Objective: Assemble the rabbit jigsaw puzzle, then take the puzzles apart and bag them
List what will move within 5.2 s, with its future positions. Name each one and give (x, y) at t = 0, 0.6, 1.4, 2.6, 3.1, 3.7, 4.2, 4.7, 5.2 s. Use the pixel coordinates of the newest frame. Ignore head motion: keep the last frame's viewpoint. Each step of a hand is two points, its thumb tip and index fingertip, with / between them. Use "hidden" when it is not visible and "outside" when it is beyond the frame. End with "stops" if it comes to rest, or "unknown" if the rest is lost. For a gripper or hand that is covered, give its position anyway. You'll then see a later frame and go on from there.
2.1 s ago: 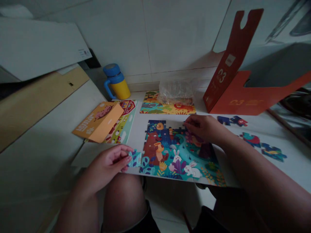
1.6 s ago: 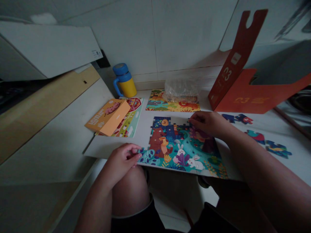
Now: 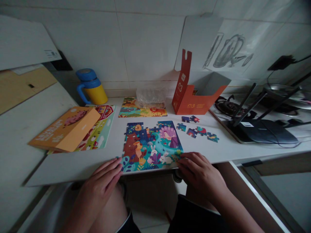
dark purple jigsaw piece: (192, 133) (192, 133) hidden (101, 124) (101, 127) stops
red mushroom jigsaw piece: (194, 119) (194, 119) (194, 119) (194, 119) (180, 122) (156, 126) (115, 149) (116, 151) (117, 152)
left hand: (119, 174)/(124, 167) (119, 176)/(124, 167) (119, 177)/(122, 167) (105, 126)/(101, 124) (105, 126)/(101, 125) stops
right hand: (183, 169)/(178, 163) (191, 136)/(194, 130) unknown

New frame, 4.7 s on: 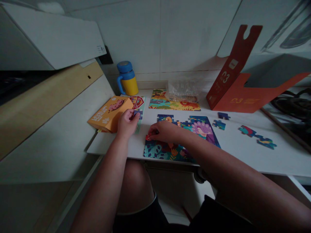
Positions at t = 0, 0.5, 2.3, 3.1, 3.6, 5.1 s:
teal and red jigsaw piece: (247, 131) (247, 131) hidden (154, 128) (151, 129) (152, 126)

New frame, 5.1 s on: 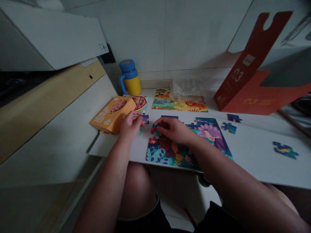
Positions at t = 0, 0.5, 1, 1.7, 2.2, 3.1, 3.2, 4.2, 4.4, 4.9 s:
dark purple jigsaw piece: (144, 119) (154, 131) (155, 131) (155, 132) (155, 132) (153, 132) (152, 132) (152, 133) (150, 132) (145, 119)
teal and red jigsaw piece: (155, 129) (163, 119) (162, 119) (162, 120) (162, 120) (161, 120) (161, 120) (162, 119) (162, 118) (154, 132)
left hand: (143, 118)/(142, 116) (155, 130)/(152, 129) (156, 132)/(152, 130) (157, 136)/(154, 132) (157, 137)/(157, 131) (158, 139)/(155, 129) (158, 138)/(155, 128) (157, 137)/(152, 136) (156, 135)/(150, 134) (147, 120)/(143, 119)
right hand: (158, 129)/(154, 126) (166, 117)/(165, 117) (164, 119)/(163, 118) (164, 119)/(163, 119) (164, 119)/(163, 119) (163, 121)/(163, 119) (163, 123)/(163, 117) (163, 121)/(162, 118) (163, 121)/(162, 118) (155, 129)/(152, 128)

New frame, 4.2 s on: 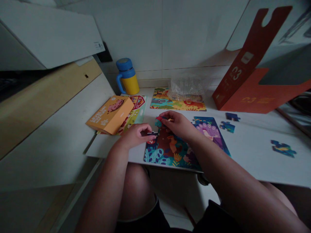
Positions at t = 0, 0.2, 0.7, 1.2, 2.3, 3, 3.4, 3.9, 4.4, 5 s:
dark purple jigsaw piece: (150, 133) (148, 132) (142, 119) (138, 117) (138, 117) (138, 119) (137, 122) stops
teal and red jigsaw piece: (160, 118) (160, 118) (151, 132) (152, 133) (152, 133) (152, 133) (152, 133) (152, 133) (152, 133) (155, 126)
left hand: (155, 137)/(150, 136) (154, 135)/(148, 134) (145, 120)/(140, 119) (141, 115)/(136, 117) (141, 116)/(136, 117) (141, 118)/(138, 119) (139, 121)/(135, 116) (151, 152)/(152, 150) (151, 151)/(151, 152) (152, 152)/(150, 141)
right hand: (161, 120)/(160, 118) (161, 121)/(160, 118) (152, 129)/(149, 128) (152, 131)/(146, 130) (155, 127)/(153, 126) (155, 127)/(155, 128) (154, 131)/(155, 128) (153, 133)/(154, 127) (151, 134)/(152, 134) (155, 126)/(158, 129)

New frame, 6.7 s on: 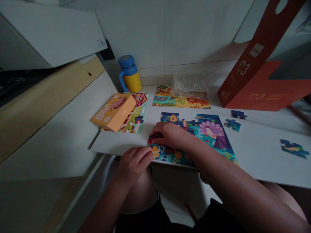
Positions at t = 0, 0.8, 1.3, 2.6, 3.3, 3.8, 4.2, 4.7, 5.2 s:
dark purple jigsaw piece: (139, 120) (139, 120) hidden (144, 120) (153, 122) (153, 120) (157, 120) stops
red mushroom jigsaw piece: (154, 152) (153, 127) (152, 129) (154, 127) stops
blue and yellow jigsaw piece: (294, 148) (294, 148) (294, 148) (294, 148) (294, 148) (294, 148) (294, 148) (295, 146) (258, 133)
left hand: (148, 155)/(153, 156) (153, 126)/(157, 123) (155, 130)/(156, 128) (144, 121)/(142, 117) (155, 123)/(157, 121) (155, 123)/(157, 121) (154, 119)/(155, 119) (151, 116)/(151, 116) (152, 117)/(152, 117)
right hand: (155, 141)/(151, 138) (161, 115)/(162, 120) (160, 116)/(162, 120) (162, 113)/(164, 119) (162, 114)/(163, 119) (157, 126)/(159, 125) (213, 135)/(212, 134) (287, 151)/(292, 146) unknown

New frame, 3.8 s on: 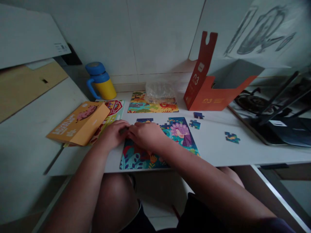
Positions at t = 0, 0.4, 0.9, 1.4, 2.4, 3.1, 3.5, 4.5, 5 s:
blue and yellow jigsaw piece: (232, 137) (232, 137) (233, 136) (210, 129) (167, 116) (166, 119) (165, 119) (165, 120) (167, 121)
left hand: (129, 131)/(132, 129) (128, 128)/(130, 128) (125, 125)/(126, 125) stops
right hand: (130, 135)/(133, 133) (180, 137)/(180, 135) (230, 140)/(232, 137) unknown

